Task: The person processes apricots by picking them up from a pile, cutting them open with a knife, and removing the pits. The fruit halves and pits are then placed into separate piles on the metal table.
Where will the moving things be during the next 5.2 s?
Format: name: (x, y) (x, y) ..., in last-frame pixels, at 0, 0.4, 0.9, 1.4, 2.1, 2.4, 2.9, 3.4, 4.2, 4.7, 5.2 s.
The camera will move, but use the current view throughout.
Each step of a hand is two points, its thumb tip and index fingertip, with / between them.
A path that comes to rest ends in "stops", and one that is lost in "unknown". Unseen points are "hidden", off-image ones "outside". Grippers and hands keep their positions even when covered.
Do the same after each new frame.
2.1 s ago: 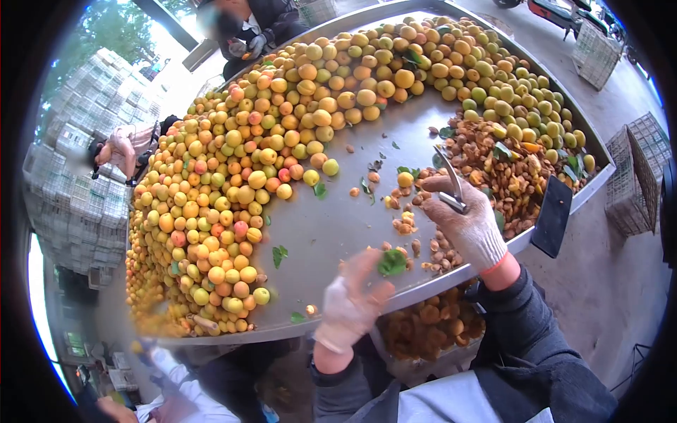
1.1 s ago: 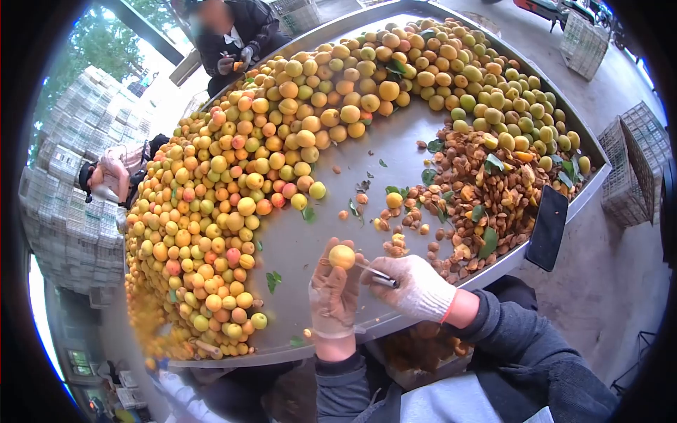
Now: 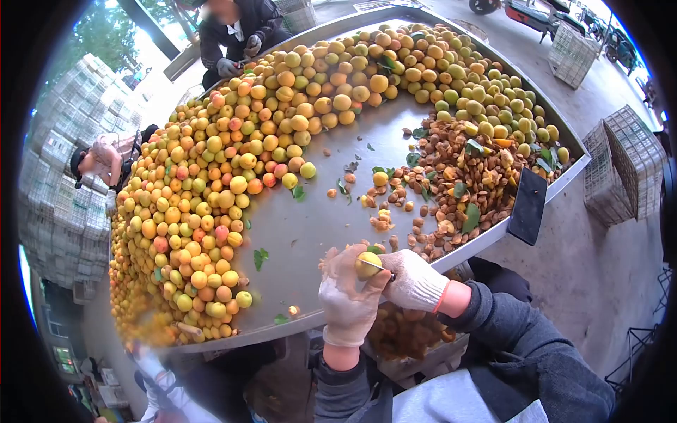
curved knife with red handle: (383, 270) (387, 270) (379, 269) (382, 276) (372, 279) (409, 234) (404, 240) (467, 211) (424, 202) (361, 261) (428, 187)
yellow apricot: (367, 264) (365, 267) (350, 266) (345, 273) (352, 277) (330, 274) (343, 265) (386, 269) (381, 274) (350, 263) (389, 309)
left hand: (392, 272)/(360, 247) (386, 274)/(361, 251) (370, 269)/(364, 246) (374, 279)/(362, 251) (376, 280)/(360, 256) (355, 274)/(338, 249) (335, 271)/(334, 241) (359, 258)/(385, 249) (360, 255)/(383, 254) (337, 251)/(346, 239) (384, 300)/(386, 275)
right hand: (375, 284)/(364, 272) (382, 280)/(370, 275) (370, 275)/(362, 268) (377, 286)/(370, 283) (361, 306)/(351, 303) (381, 271)/(374, 271) (392, 264)/(380, 265) (426, 207)/(423, 195) (397, 201)/(395, 189) (356, 268)/(351, 249) (401, 207)/(402, 188)

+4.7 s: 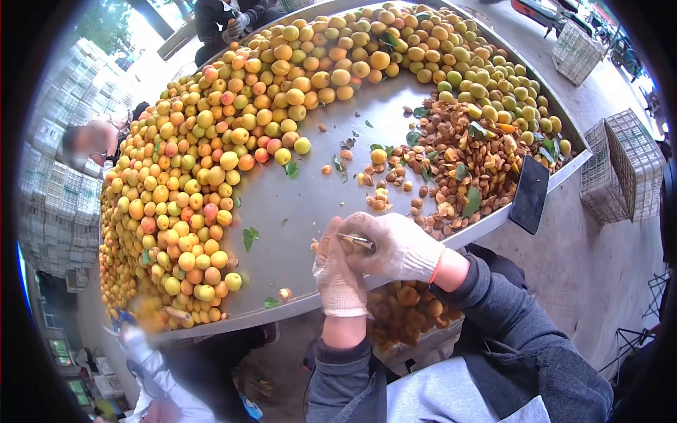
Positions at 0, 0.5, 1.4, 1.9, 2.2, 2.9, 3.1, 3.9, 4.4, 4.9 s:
curved knife with red handle: (360, 242) (433, 165) (414, 149) (374, 216) (371, 234) (378, 250) (382, 254) (399, 219) (432, 199) (473, 181)
yellow apricot: (350, 243) (402, 304) hidden hidden hidden hidden hidden hidden hidden hidden
red-orange apricot: (261, 155) (261, 155) (269, 162) (331, 202) (337, 215) (362, 239) (366, 241) (372, 240) (358, 237) (376, 241)
left hand: (333, 231)/(343, 218) (385, 285)/(386, 257) (275, 162)/(267, 154) (324, 208)/(326, 183) (326, 216)/(336, 198) (369, 247)/(356, 222) (379, 247)/(359, 224) (375, 245)/(359, 224) (345, 241)/(349, 222) (368, 239)/(369, 220)
right hand: (354, 250)/(349, 229) (404, 184)/(405, 165) (389, 161)/(387, 147) (367, 227)/(361, 217) (365, 242)/(359, 231) (374, 255)/(360, 246) (375, 253)/(367, 247) (382, 241)/(376, 223) (404, 233)/(398, 224) (435, 178)/(427, 166)

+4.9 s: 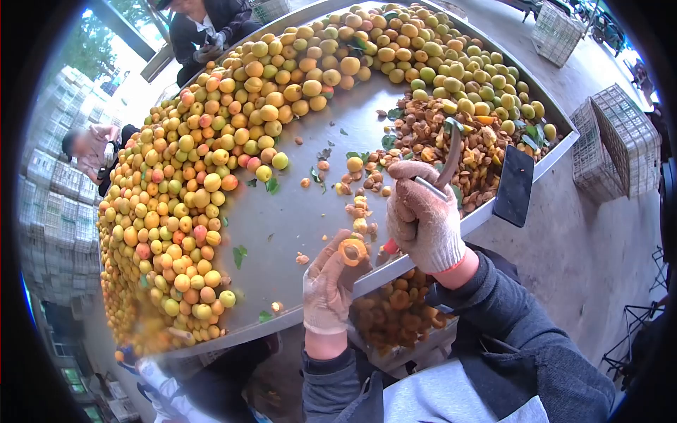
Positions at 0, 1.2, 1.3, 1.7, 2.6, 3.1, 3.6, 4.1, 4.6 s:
curved knife with red handle: (440, 184) (412, 153) (414, 150) (343, 210) (341, 215) (358, 183) (366, 158) (334, 224) (339, 245)
red-orange apricot: (352, 252) (346, 236) (335, 231) (330, 222) (328, 225) (361, 278) hidden hidden hidden
large golden apricot: hidden hidden hidden hidden hidden hidden (195, 285) (257, 236) (300, 231)
left hand: (341, 252)/(343, 232) (342, 234)/(341, 219) (332, 233)/(331, 218) (329, 234)/(317, 213) (325, 231)/(317, 210) (352, 280)/(352, 250) (218, 279)/(219, 276) (251, 249)/(250, 221) (294, 243)/(293, 214)
right hand: (398, 186)/(390, 174) (380, 148)/(374, 138) (376, 153)/(368, 142) (331, 230)/(333, 215) (335, 231)/(329, 215) (349, 201)/(341, 194) (351, 164)/(335, 168) (327, 247)/(319, 244) (337, 259)/(328, 248)

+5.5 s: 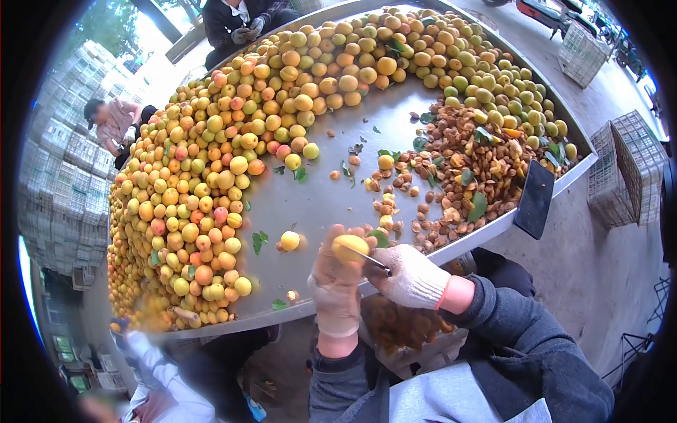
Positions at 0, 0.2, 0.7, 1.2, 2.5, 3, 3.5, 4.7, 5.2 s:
curved knife with red handle: (378, 264) (388, 266) (380, 263) (379, 260) (427, 210) (477, 232) (465, 190) (369, 257) (415, 213)
large golden apricot: (350, 249) (372, 261) (376, 256) (370, 256) (350, 261) (391, 260) (392, 264) (360, 246) hidden
left hand: (348, 265)/(337, 229) (388, 276)/(359, 235) (389, 268)/(365, 236) (390, 266)/(359, 240) (326, 249)/(349, 234) (375, 245)/(388, 238) (375, 246)/(386, 239) (348, 244)/(354, 233) (330, 255)/(316, 235)
right hand: (375, 274)/(361, 265) (384, 278)/(373, 269) (377, 293)/(368, 289) (376, 275)/(369, 265) (397, 248)/(388, 226) (428, 221)/(424, 202) (435, 183)/(435, 165) (381, 262)/(371, 250) (399, 224)/(397, 211)

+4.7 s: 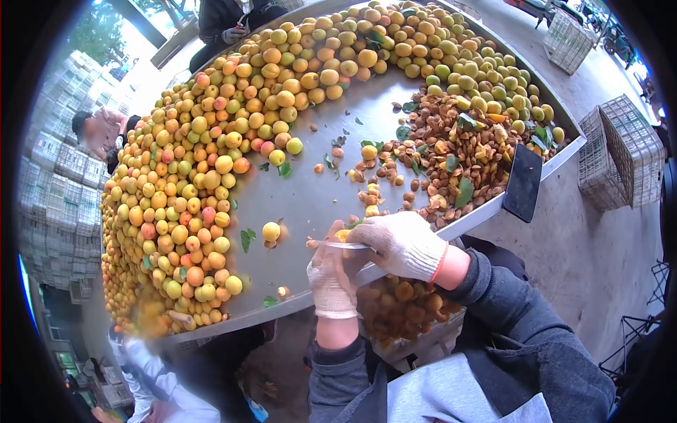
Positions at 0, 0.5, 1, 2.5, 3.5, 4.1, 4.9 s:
curved knife with red handle: (354, 246) (397, 199) (372, 217) (368, 254) (385, 234) (401, 202) (460, 208)
small yellow apricot: (271, 231) (271, 231) (300, 228) (347, 243) (325, 244) (341, 246) (376, 236)
left hand: (333, 235)/(339, 224) (315, 247)/(300, 228) (311, 242)/(298, 219) (365, 252)/(345, 219) (343, 253)/(321, 223) (337, 244)/(338, 220) (380, 234)/(373, 219)
right hand: (366, 251)/(356, 240) (381, 211)/(379, 199) (363, 238)/(355, 220) (362, 262)/(351, 251) (376, 257)/(367, 257) (378, 233)/(369, 231) (410, 197)/(400, 181)

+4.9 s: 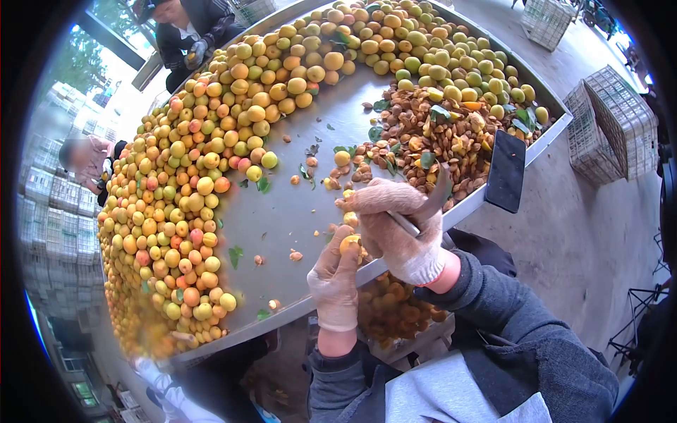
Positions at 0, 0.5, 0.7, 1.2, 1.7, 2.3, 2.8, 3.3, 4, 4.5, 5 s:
curved knife with red handle: (420, 217) (391, 170) (391, 172) (367, 190) (335, 218) (339, 244) (357, 207) (338, 248) (336, 263) (332, 262) (347, 264)
small yellow apricot: (350, 245) (329, 241) (329, 239) (307, 247) (309, 249) (289, 264) hidden hidden hidden hidden hidden
large yellow-orange apricot: hidden hidden hidden hidden hidden hidden (208, 280) (227, 261) (296, 255) (313, 262) (316, 260)
left hand: (352, 244)/(346, 229) (318, 238)/(327, 225) (324, 234)/(325, 222) (298, 243)/(298, 234) (301, 247)/(302, 236) (285, 266)/(271, 255) (219, 273)/(207, 270) (224, 277)/(221, 248) (296, 273)/(285, 231) (336, 262)/(307, 235) (333, 268)/(308, 237)
right hand: (365, 210)/(351, 196) (363, 160)/(359, 148) (355, 165)/(350, 155) (332, 187)/(323, 176) (325, 225)/(329, 211) (332, 247)/(339, 236) (336, 216)/(343, 212) (328, 277)/(318, 273) (335, 280)/(319, 267) (334, 281)/(325, 274) (355, 284)/(349, 283)

